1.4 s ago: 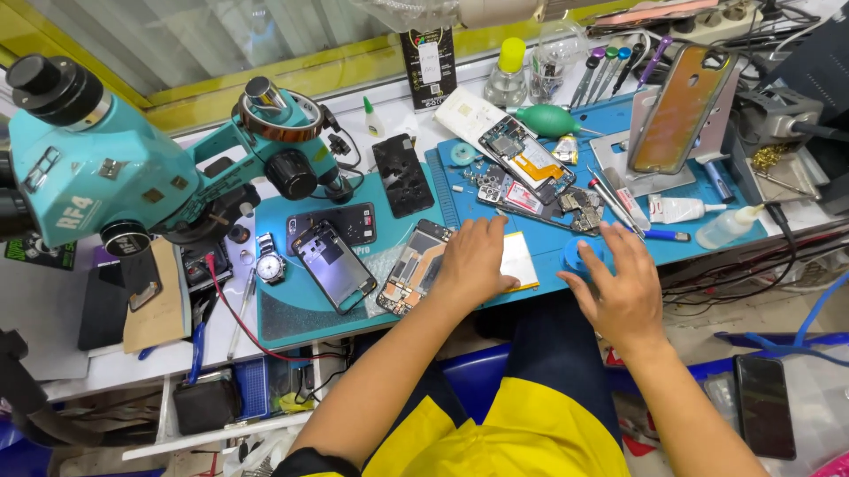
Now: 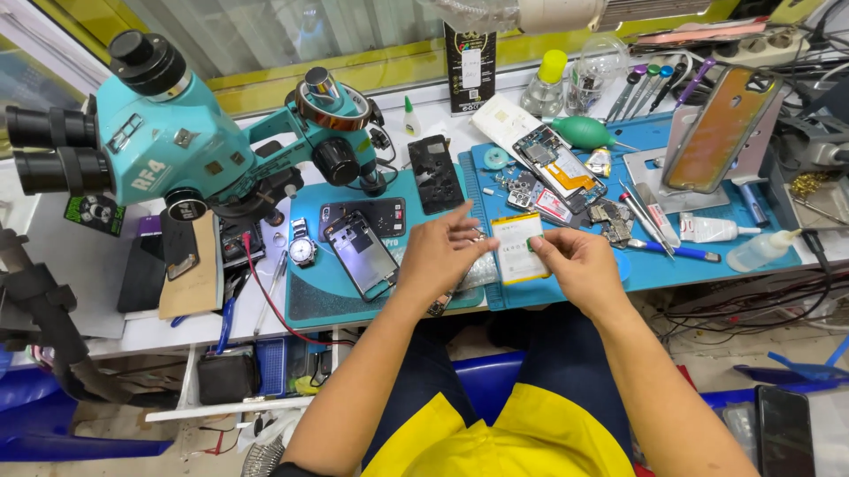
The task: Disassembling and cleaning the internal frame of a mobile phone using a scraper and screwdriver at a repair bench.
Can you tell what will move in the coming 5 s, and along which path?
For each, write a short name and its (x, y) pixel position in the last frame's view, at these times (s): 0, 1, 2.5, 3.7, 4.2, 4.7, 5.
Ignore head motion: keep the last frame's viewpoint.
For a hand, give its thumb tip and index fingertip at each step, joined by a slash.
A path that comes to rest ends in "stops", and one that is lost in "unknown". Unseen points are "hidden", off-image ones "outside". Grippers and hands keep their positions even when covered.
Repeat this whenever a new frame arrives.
opened phone frame with copper patches: (448, 281) (480, 256) (481, 237) (460, 233) (464, 238) (463, 237) (482, 246)
left hand: (492, 239)/(468, 209) (461, 291)/(453, 196) (483, 243)/(469, 216) (464, 231)/(439, 199) (465, 236)/(438, 200) (466, 238)/(445, 204) (475, 249)/(461, 205)
right hand: (535, 241)/(534, 242) (512, 219)/(494, 232) (506, 223)/(503, 226) (470, 265)/(466, 276) (503, 247)/(501, 230) (491, 254)/(491, 251) (508, 222)/(508, 214)

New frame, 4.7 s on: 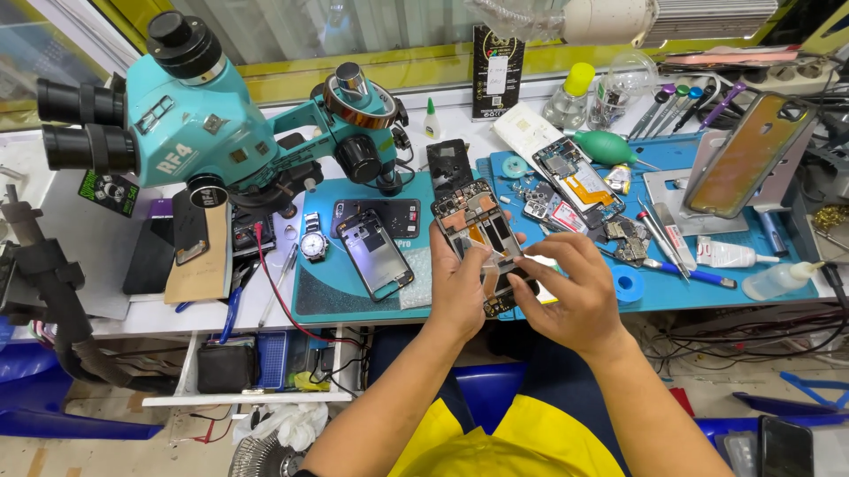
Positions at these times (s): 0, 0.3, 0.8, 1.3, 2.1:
opened phone frame with copper patches: (482, 245) (501, 254) (512, 255) (514, 258) (508, 253)
left hand: (488, 247)/(470, 210) (497, 259)/(486, 212) (513, 265)/(506, 209) (510, 267)/(506, 210) (505, 256)/(491, 202)
right hand: (515, 265)/(515, 262) (535, 234)/(536, 226) (531, 239)/(540, 245) (535, 242)/(533, 246) (527, 243)/(529, 245)

